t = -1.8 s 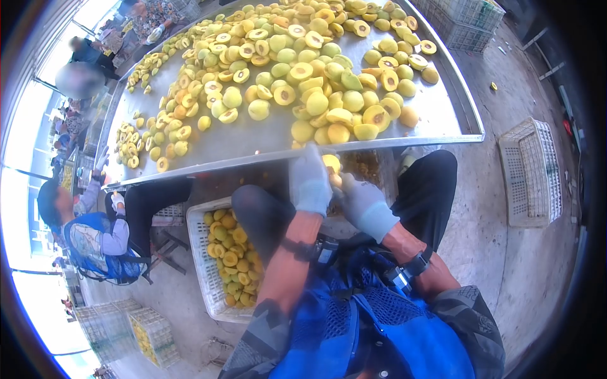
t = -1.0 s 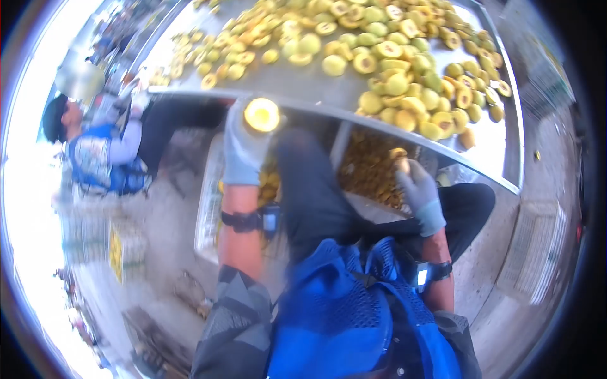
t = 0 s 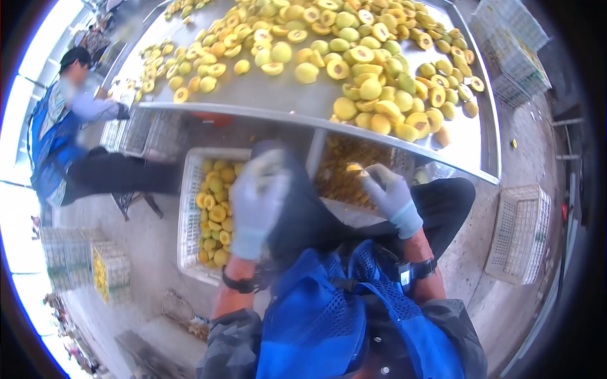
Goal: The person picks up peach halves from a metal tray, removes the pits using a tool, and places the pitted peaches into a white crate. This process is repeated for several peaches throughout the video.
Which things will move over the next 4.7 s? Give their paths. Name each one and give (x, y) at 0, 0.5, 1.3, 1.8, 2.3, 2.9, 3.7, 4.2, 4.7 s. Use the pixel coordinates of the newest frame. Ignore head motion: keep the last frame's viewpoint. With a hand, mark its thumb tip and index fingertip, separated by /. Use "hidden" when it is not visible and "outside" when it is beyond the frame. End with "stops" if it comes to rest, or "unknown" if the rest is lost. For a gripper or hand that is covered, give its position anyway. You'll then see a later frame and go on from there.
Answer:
wooden-handled pitting tool: (360, 172) (379, 178) (395, 166) (384, 169) (402, 168) (391, 156) (390, 162) (392, 172) (390, 166)
yellow peach half: (345, 108) (345, 108) (345, 108) (343, 103) (340, 97) (378, 131) (384, 141) (383, 143) hidden
left hand: (278, 175)/(272, 158) (378, 175)/(380, 165) (361, 107)/(353, 96) (356, 111)/(343, 98) (341, 103)/(341, 93) (395, 147)/(392, 123) (374, 124)/(387, 128) (370, 115)/(392, 135) (200, 167)/(201, 171)
right hand: (363, 179)/(366, 176) (379, 184)/(382, 177) (395, 166)/(391, 168) (385, 171)/(383, 171) (402, 170)/(395, 170) (391, 167)/(383, 170) (390, 167)/(385, 174) (403, 167)/(394, 192) (392, 165)/(388, 186)

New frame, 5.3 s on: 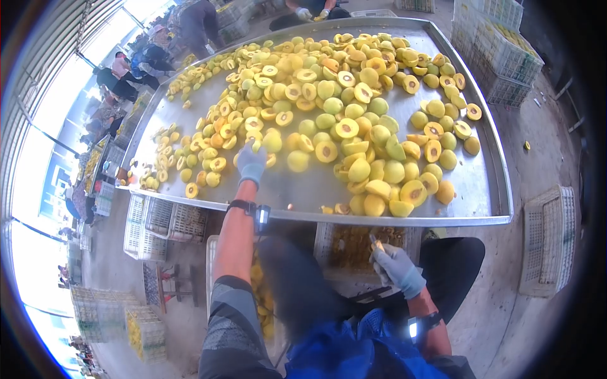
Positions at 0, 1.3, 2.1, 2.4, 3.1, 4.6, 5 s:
wooden-handled pitting tool: (377, 246) (370, 259) (364, 261) (365, 264) (364, 261) (369, 264) (378, 284)
yellow peach half: (254, 144) (334, 227) (349, 247) (353, 250) (355, 250) (366, 243) (386, 259)
left hand: (262, 149)/(252, 141) (349, 239)/(340, 217) (337, 238)/(348, 223) (328, 243)/(356, 231) (335, 240)/(357, 238) (348, 228)/(369, 232) (382, 248)/(393, 247)
right hand: (376, 250)/(374, 263) (367, 271)/(361, 273) (358, 277)/(367, 267) (362, 274)/(366, 264) (362, 271)/(370, 264) (367, 267)/(359, 286) (385, 277)/(379, 300)

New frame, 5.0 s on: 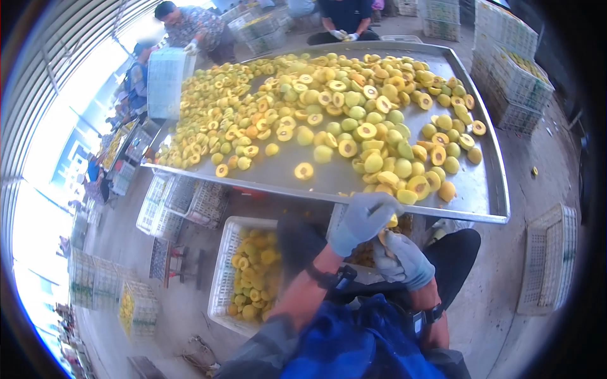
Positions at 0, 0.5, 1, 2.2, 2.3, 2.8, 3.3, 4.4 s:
wooden-handled pitting tool: (383, 236) (389, 225) (383, 222) (380, 228) (379, 226) (374, 231) (380, 225) (392, 224)
yellow peach half: (391, 220) (393, 207) (347, 189) hidden hidden hidden hidden hidden
yellow peach half: (303, 171) (303, 171) (303, 171) (303, 171) (303, 171) (303, 171) (303, 171) (321, 174)
peach pit with yellow flesh: hidden hidden (382, 211) (375, 222) (375, 220) (367, 224) (371, 221) hidden
left hand: (387, 205)/(396, 209) (386, 195)/(394, 201) (338, 179)/(343, 180) (260, 315)/(255, 317) (261, 315)/(257, 317) (258, 305)/(258, 308) (377, 229)/(372, 205) (323, 171)/(317, 170)
right hand: (389, 230)/(383, 252) (386, 227)/(377, 237) (377, 228)/(378, 231) (378, 228)/(378, 230) (378, 226)/(377, 227) (371, 229)/(370, 231) (377, 233)/(382, 223) (392, 228)/(390, 225)

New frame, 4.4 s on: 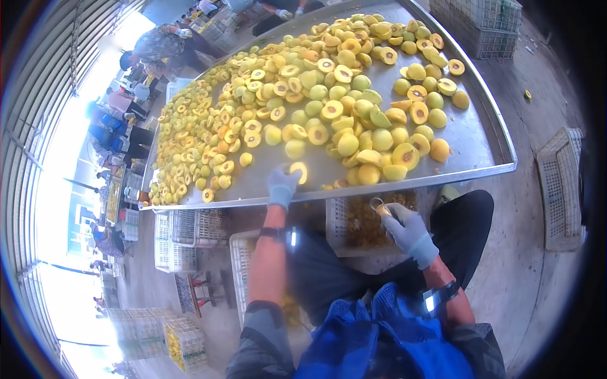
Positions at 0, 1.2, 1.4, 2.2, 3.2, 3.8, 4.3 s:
wooden-handled pitting tool: (383, 210) (356, 227) (353, 230) (347, 234) (354, 253) (370, 241) (371, 228)
yellow peach half: (298, 172) (344, 217) (342, 221) (338, 226) (353, 235) (309, 228) hidden
left hand: (299, 168)/(294, 168) (331, 208)/(342, 197) (325, 210)/(339, 199) (318, 212)/(339, 204) (339, 213)/(364, 227) (308, 219)/(312, 207) (232, 260)/(229, 256)
right hand: (383, 216)/(382, 212) (356, 234)/(357, 226) (352, 237)/(356, 232) (346, 242)/(353, 240) (358, 245)/(367, 270) (376, 227)/(373, 257) (372, 220)/(369, 241)

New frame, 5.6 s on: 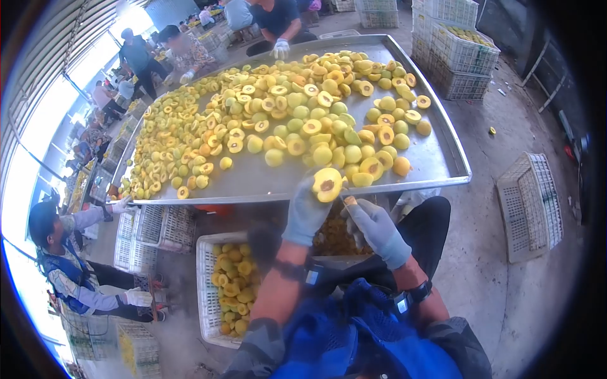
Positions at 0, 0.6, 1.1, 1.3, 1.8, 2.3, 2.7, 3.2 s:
wooden-handled pitting tool: (349, 201) (329, 211) (338, 216) (344, 214) (337, 216) (375, 214) (426, 160) (451, 154)
yellow peach half: (327, 185) (314, 203) (340, 195) (327, 189) (294, 186) hidden hidden hidden
left hand: (326, 185)/(329, 170) (286, 192)/(311, 184) (329, 187)/(343, 188) (336, 190)/(344, 187) (286, 176)/(295, 184) (216, 235)/(211, 241) (200, 296)/(204, 304) (373, 219)/(364, 228)
right hand: (351, 203)/(347, 220) (321, 218)/(323, 226) (333, 210)/(330, 227) (335, 207)/(330, 218) (337, 210)/(334, 223) (366, 203)/(377, 211) (430, 152)/(431, 141) (539, 266)/(533, 271)

